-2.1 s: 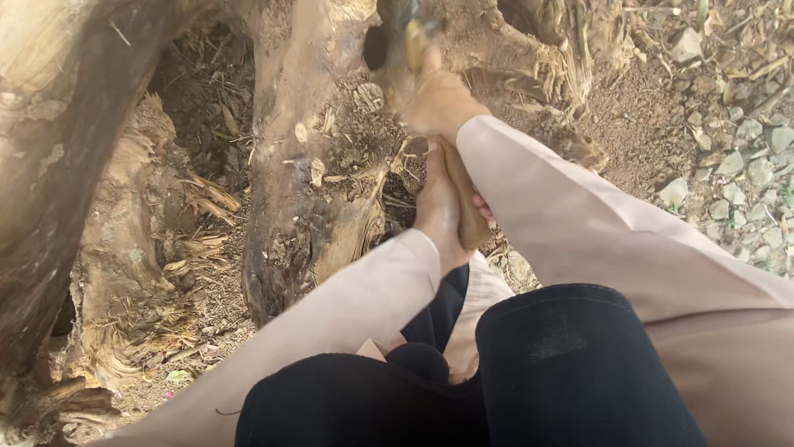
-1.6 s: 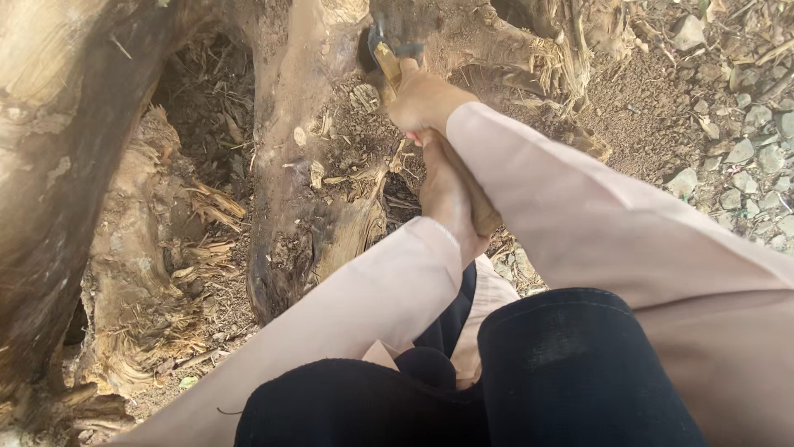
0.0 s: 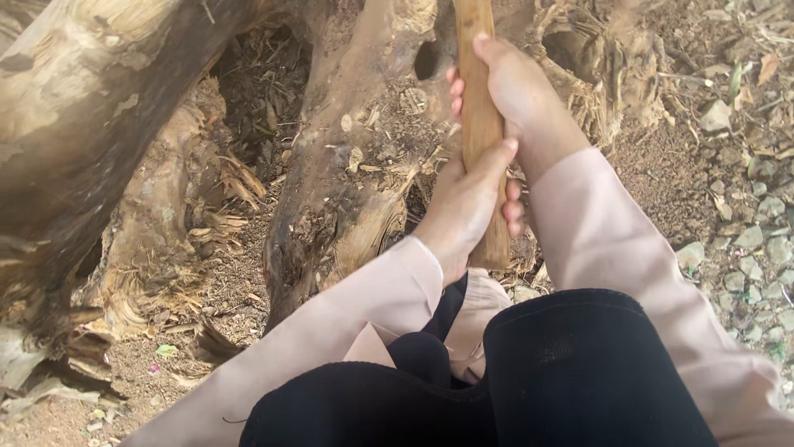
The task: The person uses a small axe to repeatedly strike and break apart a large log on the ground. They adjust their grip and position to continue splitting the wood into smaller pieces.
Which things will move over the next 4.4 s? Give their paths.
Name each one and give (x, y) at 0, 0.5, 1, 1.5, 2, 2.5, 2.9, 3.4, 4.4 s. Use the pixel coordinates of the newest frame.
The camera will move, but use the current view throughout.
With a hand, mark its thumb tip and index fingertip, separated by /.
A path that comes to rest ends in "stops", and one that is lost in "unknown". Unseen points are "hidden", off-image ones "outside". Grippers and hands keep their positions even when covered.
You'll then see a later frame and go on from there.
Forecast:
wooden-handled axe with a narrow metal blade: (480, 106) (435, 23) (376, 96) (377, 97) (356, 131) (391, 112) (377, 117) (369, 85) (377, 92)
left hand: (512, 144)/(508, 159) (440, 18)/(466, 59) (350, 112)/(383, 126) (359, 116)/(394, 128) (352, 141)/(392, 149) (384, 120)/(423, 131) (378, 118)/(412, 133) (376, 77)/(385, 92) (368, 112)/(405, 137)
right hand: (485, 43)/(470, 48) outside (351, 80)/(362, 38) (370, 81)/(384, 47) (336, 128)/(348, 100) (359, 94)/(363, 79) (339, 96)/(341, 95) (356, 50)/(347, 74) (353, 72)/(366, 57)

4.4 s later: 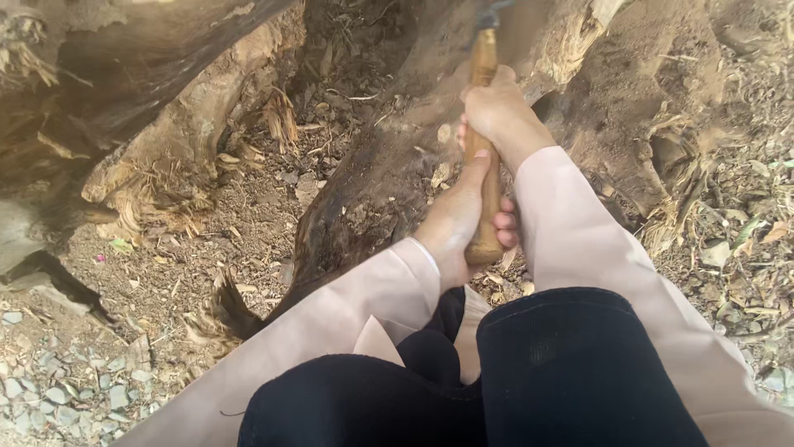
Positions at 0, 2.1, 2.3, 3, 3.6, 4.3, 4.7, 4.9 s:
wooden-handled axe with a narrow metal blade: (481, 130) (639, 113) (594, 123) (624, 140) (623, 118) (576, 108) (550, 140) (522, 123)
left hand: (474, 153)/(497, 194) (670, 169)/(639, 187) (636, 146)/(633, 185) (640, 181)/(622, 207) (644, 164)/(613, 180) (585, 149)/(570, 169) (590, 179)/(575, 200) (545, 176)/(533, 196)

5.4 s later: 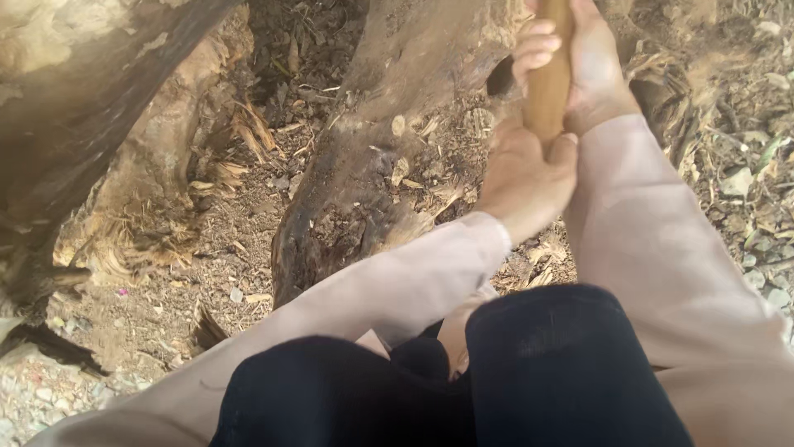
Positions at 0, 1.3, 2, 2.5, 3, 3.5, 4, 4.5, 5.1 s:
wooden-handled axe with a narrow metal blade: (550, 62) (596, 35) (536, 44) (484, 113) (456, 104) (450, 136) (347, 247) (405, 199) (408, 231)
left hand: (568, 131)/(535, 137) (626, 85)/(596, 110) (545, 59)/(551, 110) (487, 121)/(512, 154) (460, 114)/(500, 145) (491, 154)/(509, 186) (305, 358)/(303, 389) (413, 291)/(414, 278) (415, 353)/(384, 313)
right hand: outside outside outside (460, 62)/(472, 55) (437, 67)/(463, 54) (402, 92)/(401, 103) (364, 142)/(364, 148) (416, 109)/(405, 119) (413, 151)/(399, 167)

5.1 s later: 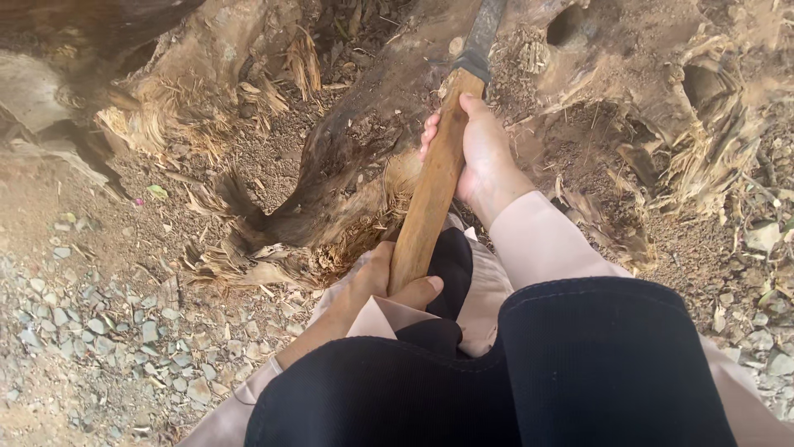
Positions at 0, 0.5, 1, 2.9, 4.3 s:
wooden-handled axe with a narrow metal blade: (443, 161) (313, 232) (110, 285) (137, 225) (177, 183)
left hand: (427, 261)/(401, 232) (278, 292)/(286, 298) unknown
right hand: (464, 94)/(445, 109) (383, 179)/(369, 149) (108, 293)/(122, 288) (114, 228)/(124, 196) (179, 198)/(199, 176)

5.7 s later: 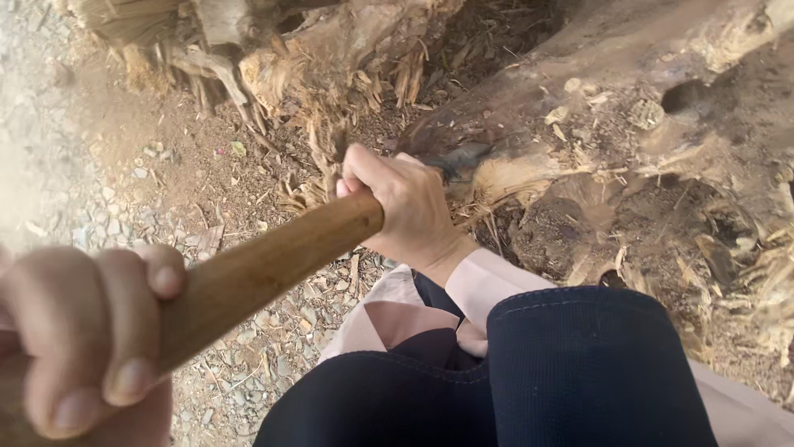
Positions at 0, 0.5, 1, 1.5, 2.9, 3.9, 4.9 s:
wooden-handled axe with a narrow metal blade: (354, 220) (352, 242) (336, 168) (314, 246) (301, 276) (359, 248) (297, 231)
left hand: (44, 329)/(85, 332) (244, 353)/(229, 271) (54, 182)/(68, 151) (104, 404)/(123, 343) (169, 355)/(182, 311) (255, 320)/(290, 298) (56, 286)/(83, 283)
right hand: (334, 184)/(358, 192) (340, 214)/(354, 202) (311, 146)/(341, 146) (304, 226)/(319, 212) (275, 267)/(305, 250) (298, 245)/(320, 232) (304, 221)/(322, 209)

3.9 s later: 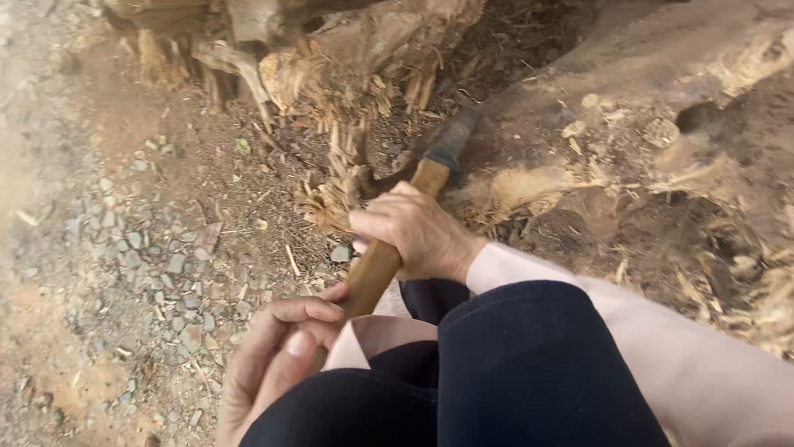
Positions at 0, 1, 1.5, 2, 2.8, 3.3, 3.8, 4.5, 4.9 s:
wooden-handled axe with a narrow metal blade: (382, 258) (326, 242) (358, 281) (319, 286) (330, 279) (353, 302) (264, 304) (268, 280) (378, 282)
left hand: (282, 330)/(313, 308) (94, 294)/(120, 292) (243, 334)/(254, 308) (97, 328)/(121, 319) (120, 317)/(158, 304) (241, 302)/(272, 304) (47, 281)/(130, 282) (39, 218)/(122, 228) (352, 309)/(377, 299)
right hand: (320, 254)/(344, 241) (328, 230)/(348, 219) (333, 267)/(337, 255) (307, 273)/(311, 259) (333, 255)/(345, 249) (322, 298)/(327, 279) (259, 269)/(280, 267) (274, 254)/(282, 251) (364, 282)/(360, 265)

